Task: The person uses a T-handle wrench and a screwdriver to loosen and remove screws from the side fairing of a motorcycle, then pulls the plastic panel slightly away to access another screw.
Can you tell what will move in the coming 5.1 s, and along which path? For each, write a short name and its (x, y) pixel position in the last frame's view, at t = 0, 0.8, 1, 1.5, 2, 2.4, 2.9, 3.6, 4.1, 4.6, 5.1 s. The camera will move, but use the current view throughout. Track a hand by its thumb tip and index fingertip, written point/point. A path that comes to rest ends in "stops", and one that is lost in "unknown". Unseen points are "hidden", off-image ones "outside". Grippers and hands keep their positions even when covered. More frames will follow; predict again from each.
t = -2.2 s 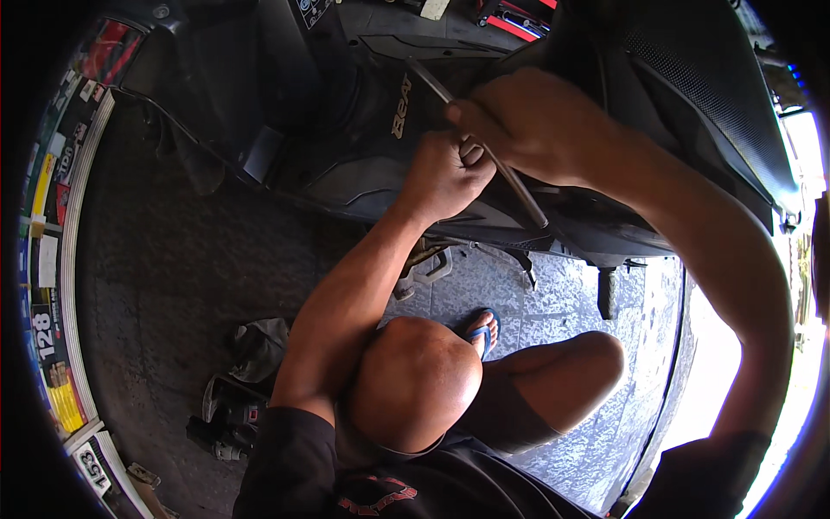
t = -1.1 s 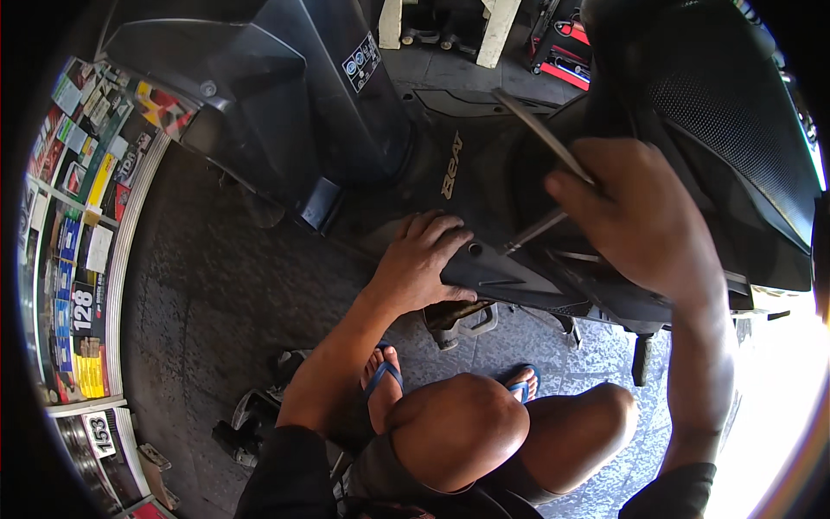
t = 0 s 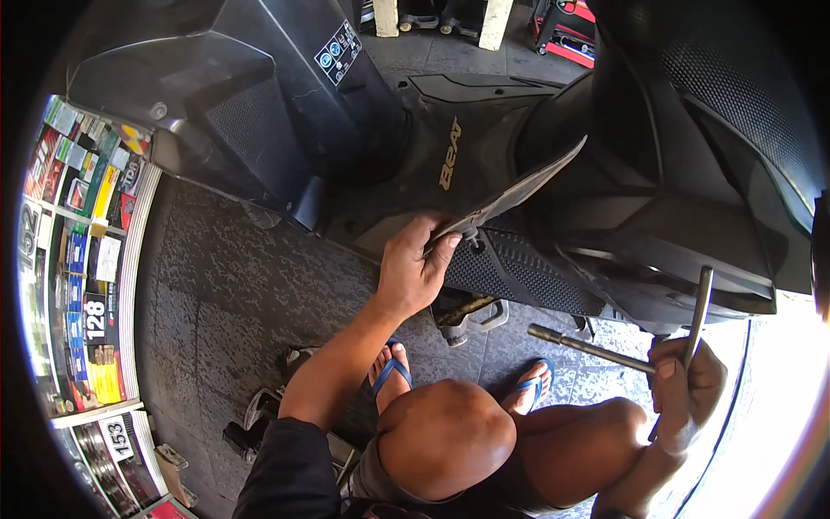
metal T-handle socket wrench: (635, 363) (601, 355) (600, 358) (591, 356) (592, 343) (509, 337) (462, 404) (451, 400) stops
black rubber BEAT floor mat: (456, 175) (440, 156) (440, 158) (448, 163) (452, 157) (446, 156) (443, 162) (450, 168) (438, 160) stops
small metal bolt: (476, 243) (475, 243) (476, 243) (478, 246) (475, 237) (463, 228) (472, 216) (476, 221) (476, 240) (513, 237) (499, 246)
left hand: (460, 235)/(452, 218) (465, 244)/(461, 231) (467, 247)/(464, 232) (465, 246)/(463, 235) (450, 211)/(461, 210) (436, 188)/(442, 203) (451, 177)/(459, 183) (453, 189)/(456, 202) (443, 180)/(444, 199) (447, 184)/(451, 196) (451, 188)/(450, 203)
right hand: (664, 360)/(654, 357) (618, 354)/(631, 358) (618, 355)/(631, 360) (611, 355)/(620, 357) (613, 344)/(612, 347) (518, 340)/(508, 333) (471, 395)/(468, 391) (464, 227)/(482, 245) (478, 246)/(475, 250) (518, 246)/(517, 239) (507, 255)/(506, 239)

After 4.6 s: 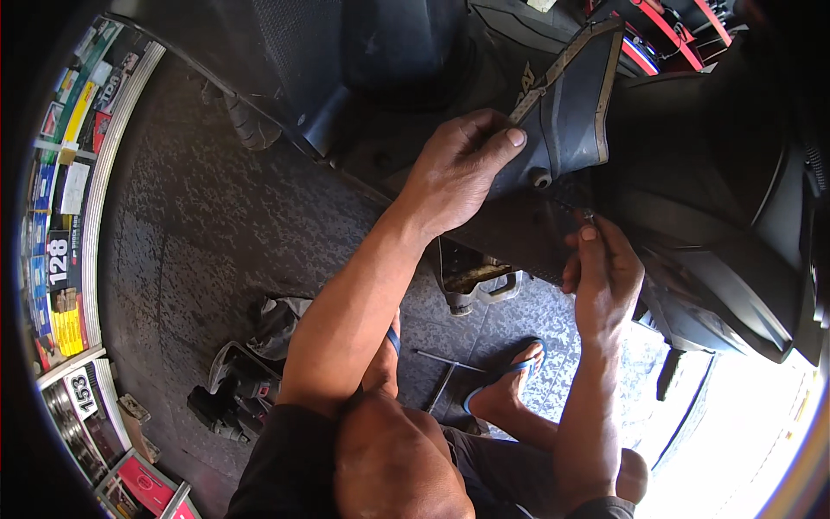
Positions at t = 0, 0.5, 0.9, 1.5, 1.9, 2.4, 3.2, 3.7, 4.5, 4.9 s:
metal T-handle socket wrench: (449, 375) (449, 375) (449, 375) (449, 375) (449, 375) (449, 375) (449, 375) (449, 363) (646, 222) (638, 215)
small metal bolt: (586, 217) (566, 223) (563, 229) (546, 218) hidden hidden (535, 219) (535, 219) hidden hidden
left hand: (529, 134)/(520, 149) (533, 140)/(520, 157) (529, 142)/(517, 159) (532, 148)/(520, 160) (535, 150)/(521, 162) (536, 151)/(523, 162) (533, 149)/(521, 158) (524, 137)/(512, 147) (523, 130)/(513, 143) (518, 128)/(512, 144)
right hand: (584, 227)/(576, 217) (567, 234)/(564, 214) (582, 229)/(571, 206) (561, 223)/(557, 206) (557, 225)/(550, 209) (566, 236)/(550, 218) (481, 369)/(482, 357) (440, 368)/(454, 375) (627, 211)/(630, 197) (619, 208)/(622, 192)

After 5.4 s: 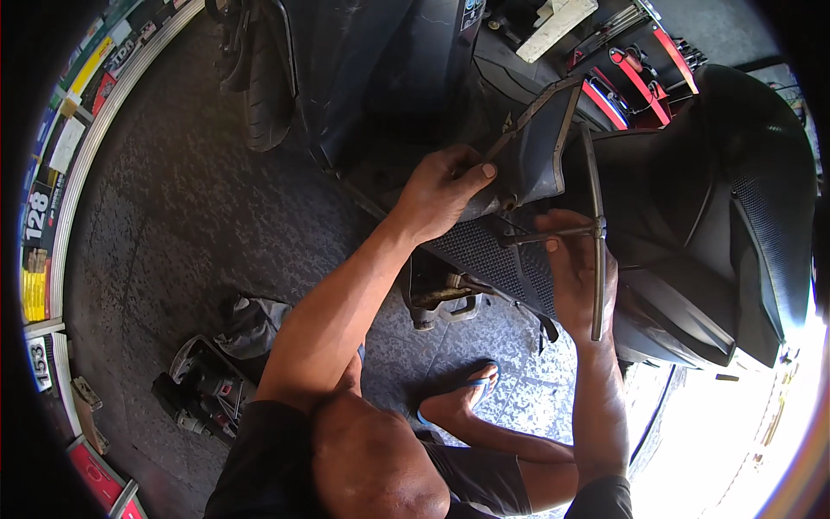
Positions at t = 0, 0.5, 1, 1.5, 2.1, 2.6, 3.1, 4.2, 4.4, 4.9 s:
metal T-handle socket wrench: (576, 231) (585, 226) (547, 209) (550, 202) (583, 209) (591, 205) (590, 216) (433, 373) (411, 365) (411, 358)
black rubber BEAT floor mat: (503, 143) (504, 140) (502, 139) (504, 141) (507, 142) (506, 140) (501, 139) (494, 164) stops
left hand: (498, 169)/(490, 178) (499, 167)/(488, 176) (495, 168)/(490, 176) (497, 166)/(491, 176) (498, 170)/(486, 180) (494, 170)/(482, 181) (498, 171)/(486, 180) (506, 220)/(474, 205) (483, 220)/(445, 241) (481, 254)/(499, 213)
right hand: (552, 236)/(554, 222) (543, 222)/(549, 217) (523, 224)/(536, 210) (530, 222)/(523, 211) (533, 226)/(533, 212) (529, 220)/(530, 210) (525, 226)/(528, 220) (405, 389)/(403, 393) (384, 390)/(384, 390) (386, 373)/(389, 379)

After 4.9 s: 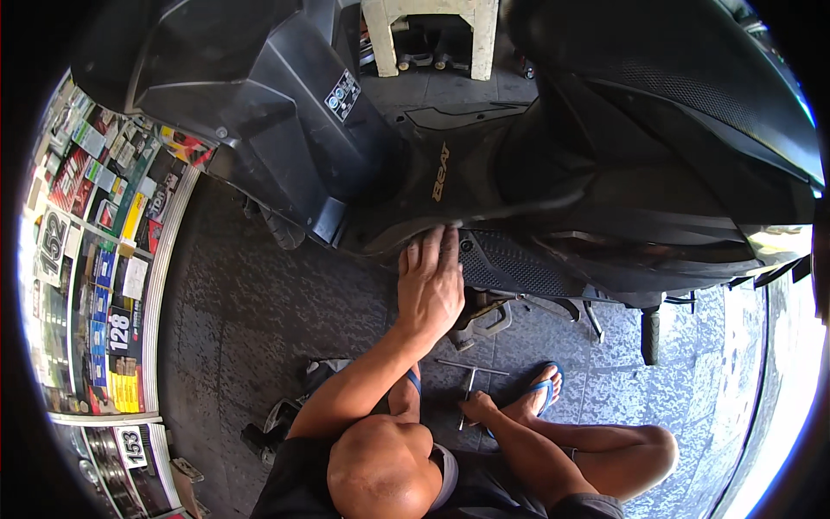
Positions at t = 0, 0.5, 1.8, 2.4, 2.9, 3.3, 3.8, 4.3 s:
yellow and black screwdriver: hidden hidden (339, 481) (358, 437) (395, 349) (597, 325) (564, 307) (526, 266)
left hand: (458, 264)/(452, 226) (447, 250)/(458, 234) (349, 485)/(339, 485) (354, 492)/(352, 496) (402, 359)/(395, 351) (474, 307)/(478, 282) (453, 247)/(465, 227) (450, 258)/(461, 236)
right hand: (459, 402)/(465, 408) (453, 398)/(459, 404) (499, 346)/(506, 351) (478, 383)/(486, 377) (429, 359)/(418, 323) (589, 319)/(579, 319) (550, 303)/(551, 290) (516, 269)/(519, 259)

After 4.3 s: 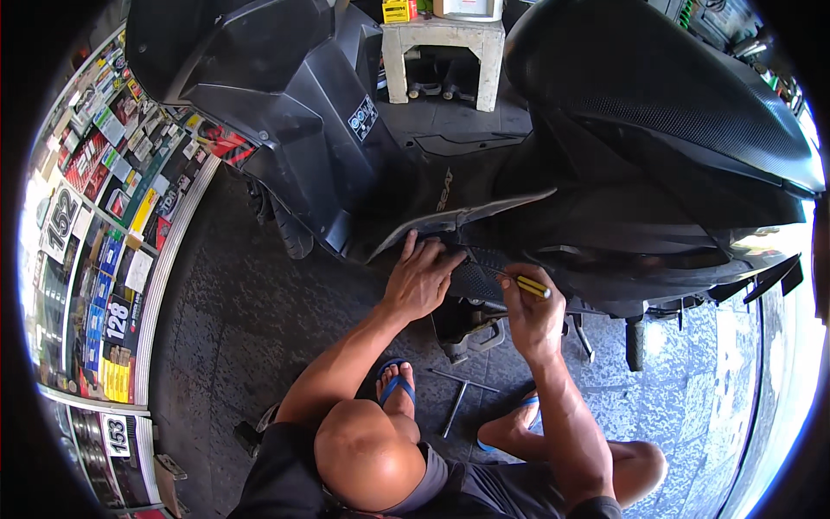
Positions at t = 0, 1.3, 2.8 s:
yellow and black screwdriver: (516, 279) (480, 279) (490, 305)
left hand: (447, 274)/(459, 254) (459, 262)/(461, 257) (457, 263)/(459, 256)
right hand: (507, 281)/(510, 273) (478, 285)/(472, 269) (483, 307)/(483, 295)

